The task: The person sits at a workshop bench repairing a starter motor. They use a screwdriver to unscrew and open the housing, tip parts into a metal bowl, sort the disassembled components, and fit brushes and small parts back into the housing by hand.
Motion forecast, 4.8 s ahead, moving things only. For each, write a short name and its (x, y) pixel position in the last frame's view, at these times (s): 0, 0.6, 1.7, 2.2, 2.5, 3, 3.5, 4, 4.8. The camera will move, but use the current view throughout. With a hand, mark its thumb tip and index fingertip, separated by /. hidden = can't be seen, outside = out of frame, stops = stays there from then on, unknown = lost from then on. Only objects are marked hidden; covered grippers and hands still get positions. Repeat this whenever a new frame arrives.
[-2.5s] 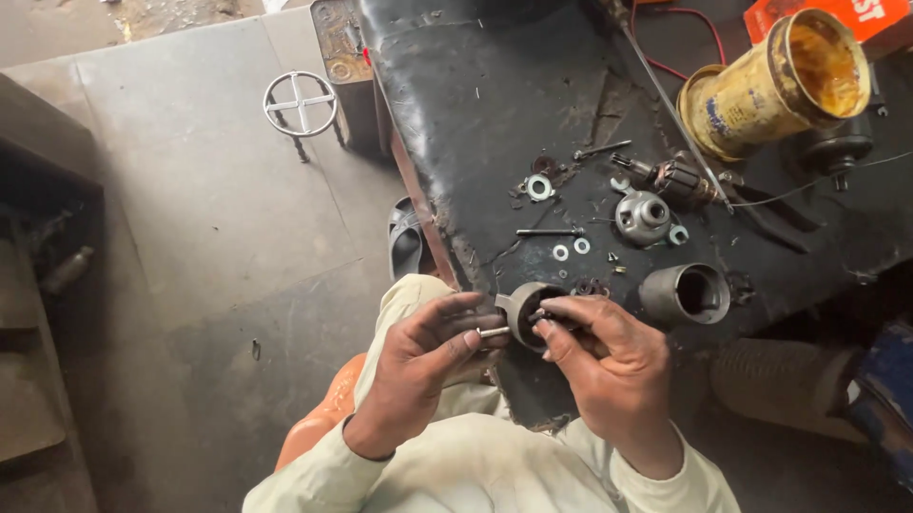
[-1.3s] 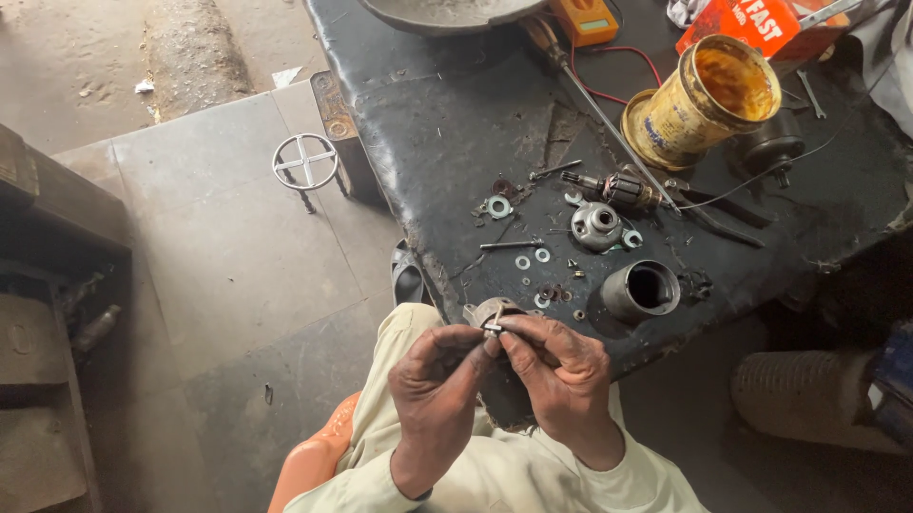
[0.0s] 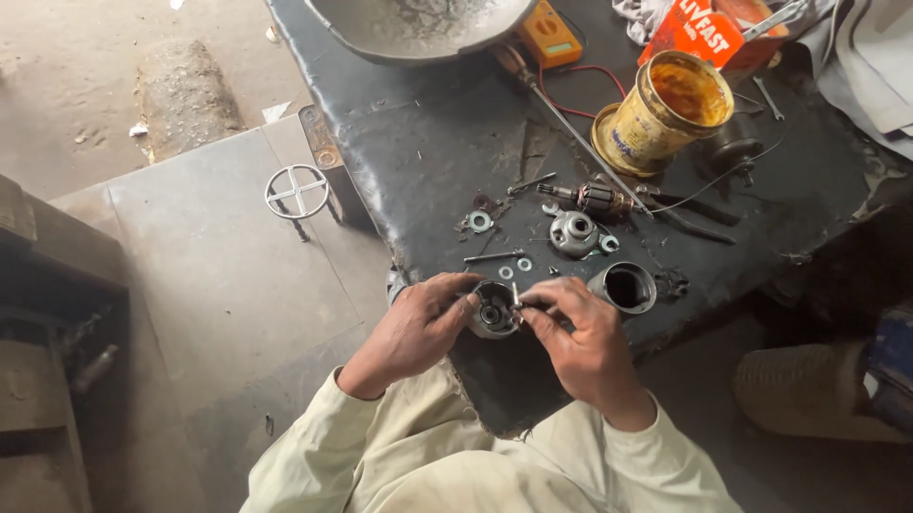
grey metal motor end housing: (494, 309) (487, 311) (486, 317) (489, 317) (484, 325) (499, 339) (508, 352) (491, 328) (495, 358)
silver terminal bolt with brush: (515, 296) (485, 296) hidden (483, 288) (480, 288) hidden hidden hidden hidden
left hand: (472, 299)/(480, 280) (468, 298)/(474, 278) (468, 307)/(481, 279) (475, 316)/(479, 275) (472, 324)/(463, 267) (483, 340)/(477, 305) (492, 359)/(499, 332) unknown
right hand: (525, 312)/(525, 297) (500, 308)/(493, 292) (495, 306)/(491, 278) (500, 304)/(500, 282) (500, 315)/(499, 293) (510, 304)/(502, 301) (527, 341)/(509, 332) (512, 327)/(496, 314) (534, 338)/(518, 325)

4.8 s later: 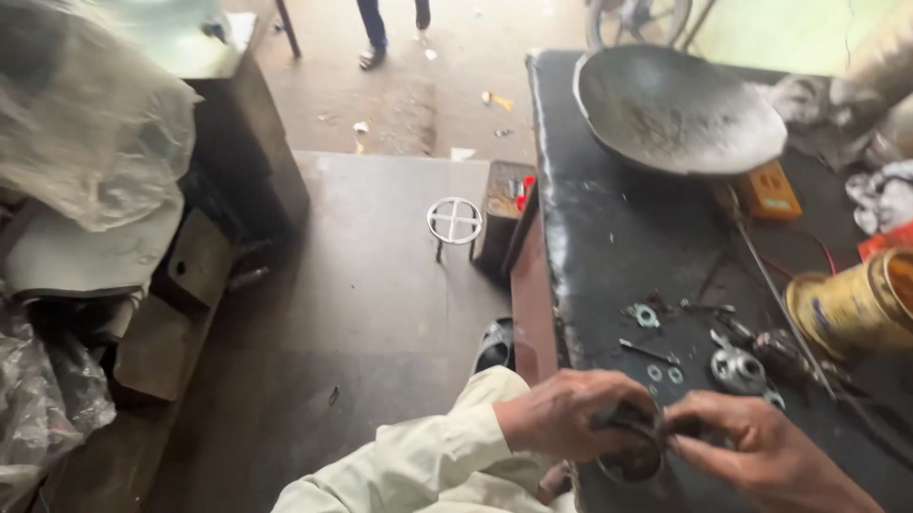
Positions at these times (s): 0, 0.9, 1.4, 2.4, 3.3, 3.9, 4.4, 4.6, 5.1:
grey metal motor end housing: (631, 447) (653, 436) (640, 462) (645, 453) (631, 466) stops
left hand: (634, 449)/(645, 413) (633, 451)/(646, 433) (626, 456)/(635, 423) (635, 454)/(659, 420) (631, 455)/(648, 430) stops
right hand: (675, 452)/(660, 431) (660, 427)/(657, 406) (661, 478)/(670, 440) (674, 473)/(672, 455) (672, 467)/(667, 446) (669, 468)/(663, 447) (648, 497)/(669, 445) (647, 491)/(660, 448) (650, 483)/(662, 450)

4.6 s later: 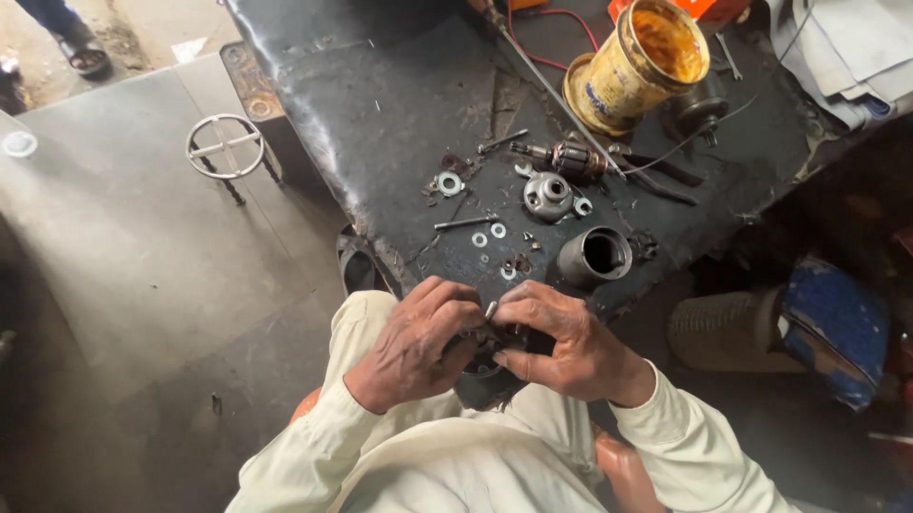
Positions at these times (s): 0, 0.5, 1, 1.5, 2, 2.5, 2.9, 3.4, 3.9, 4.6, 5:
grey metal motor end housing: (481, 351) (485, 351) (486, 338) (469, 337) (486, 348) (465, 340) (461, 343) (468, 345) (474, 355) stops
silver terminal bolt with brush: (491, 311) (491, 308) (485, 301) (467, 309) (472, 314) (456, 307) (453, 308) (465, 309) (476, 315) stops
small brown fibre washer: hidden hidden hidden hidden hidden (508, 258) (511, 255) (497, 281) (478, 308) hidden hidden
left hand: (469, 343)/(479, 318) (470, 342)/(482, 317) (467, 333)/(469, 302) (444, 319)/(456, 288) (476, 361)/(463, 316) (459, 341)/(448, 309) (455, 342)/(446, 314) (460, 352)/(452, 314) (464, 356)/(462, 320) (457, 357)/(460, 320) (458, 349)/(464, 317)
right hand: (502, 364)/(497, 323) (502, 355)/(499, 323) (502, 344)/(504, 311) (491, 335)/(490, 308) (490, 339)/(491, 310) (519, 278)/(520, 258) (515, 262)/(513, 252) (518, 284)/(504, 272) (488, 314)/(484, 300) (488, 350)/(474, 328) (506, 353)/(482, 320)

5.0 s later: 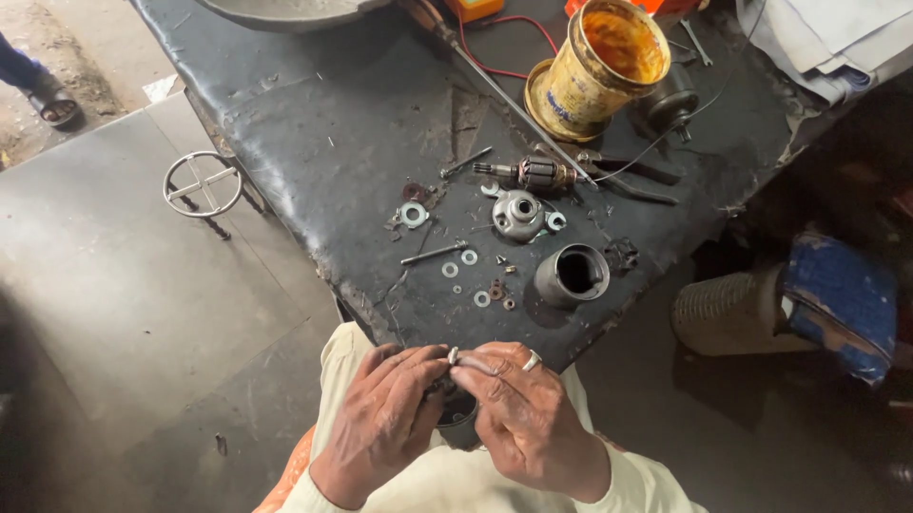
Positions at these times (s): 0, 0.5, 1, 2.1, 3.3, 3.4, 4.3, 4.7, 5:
grey metal motor end housing: (454, 400) (443, 402) (438, 400) (409, 334) (404, 329) (393, 332) (368, 344) stops
silver terminal bolt with brush: (454, 356) (454, 366) (447, 373) (449, 356) (391, 313) (384, 312) (401, 330) (414, 325) (419, 326)
left hand: (439, 393)/(441, 361) (435, 396)/(414, 326) (436, 393)/(428, 333) (425, 371)/(424, 346) (368, 341)/(387, 322) (363, 342)/(382, 321) (390, 360)/(389, 339) (398, 366)/(390, 342) (402, 367)/(391, 341)
right hand: (489, 396)/(459, 367) (479, 371)/(466, 348) (469, 379)/(459, 366) (441, 362)/(448, 337) (481, 320)/(463, 309) (479, 314)/(466, 302) (403, 342)/(408, 338) (415, 334)/(422, 330) (424, 335)/(428, 334)

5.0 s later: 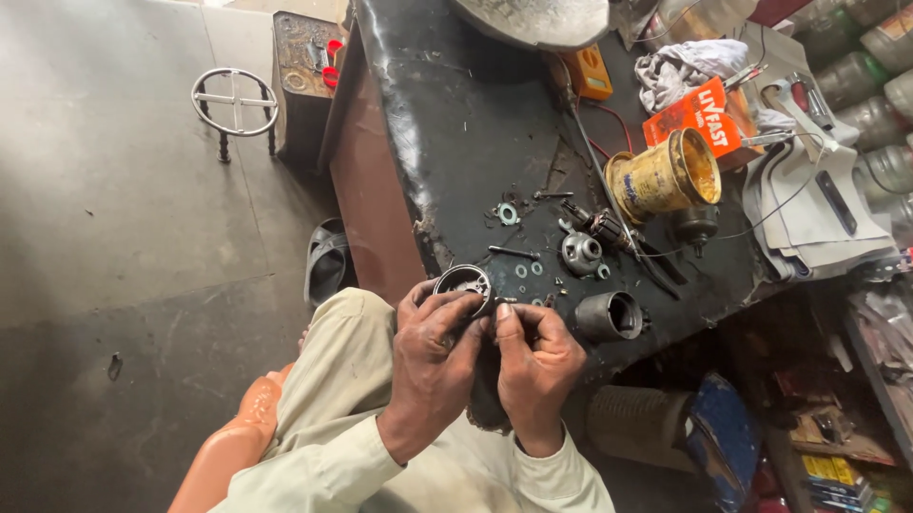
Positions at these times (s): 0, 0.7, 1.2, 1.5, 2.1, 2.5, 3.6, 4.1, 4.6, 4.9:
grey metal motor end housing: (464, 292) (467, 286) (480, 305) (476, 305) (474, 277) (475, 276) (478, 274) (487, 290) (484, 297) (488, 313)
silver terminal bolt with brush: (506, 299) (506, 297) (490, 311) (490, 316) (501, 303) (502, 299) (505, 297) (492, 292) (473, 300) (478, 329)
left hand: (480, 325)/(480, 300) (479, 320)/(483, 295) (464, 313)/(479, 306) (466, 314)/(479, 308) (474, 311)/(482, 283) (475, 312)/(486, 276) (473, 309)/(485, 283) (465, 301)/(481, 291) (466, 302)/(474, 295) (476, 332)/(478, 328)
right hand: (505, 309)/(504, 311) (546, 313)/(545, 311) (507, 308)/(506, 303) (503, 312)/(504, 303) (528, 316)/(524, 309) (510, 310)/(517, 299) (508, 305)/(517, 298) (508, 304)/(519, 288) (510, 311)/(521, 289) (519, 314)/(530, 292)

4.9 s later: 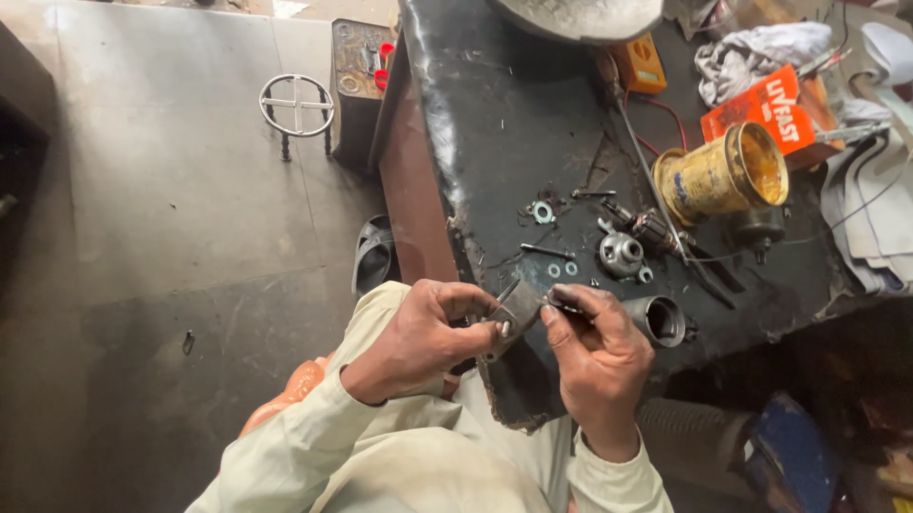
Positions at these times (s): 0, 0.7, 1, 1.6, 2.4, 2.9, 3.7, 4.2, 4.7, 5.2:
grey metal motor end housing: (515, 312) (521, 318) (522, 322) (531, 319) (528, 309) (521, 291) (533, 287) (533, 290) (542, 313) (530, 301)
silver terminal bolt with brush: (505, 328) (513, 340) (514, 344) (533, 342) (539, 303) (530, 306) (547, 313) (558, 317) (549, 307) (555, 313)
left hand: (502, 331)/(505, 326) (511, 336)/(511, 339) (516, 338)/(516, 340) (524, 339)/(525, 335) (525, 304)/(531, 310) (523, 310)/(525, 305) (528, 321)/(539, 307) (525, 321)/(530, 307) (521, 314)/(538, 310) (526, 324)/(535, 311)
right hand: (548, 313)/(559, 291) (553, 313)/(560, 291) (555, 313)/(559, 292) (558, 301)/(562, 277) (556, 275)/(554, 257) (573, 295)/(586, 274) (555, 317)/(565, 311) (557, 330)/(572, 315) (575, 324)/(585, 308) (562, 321)/(570, 303)

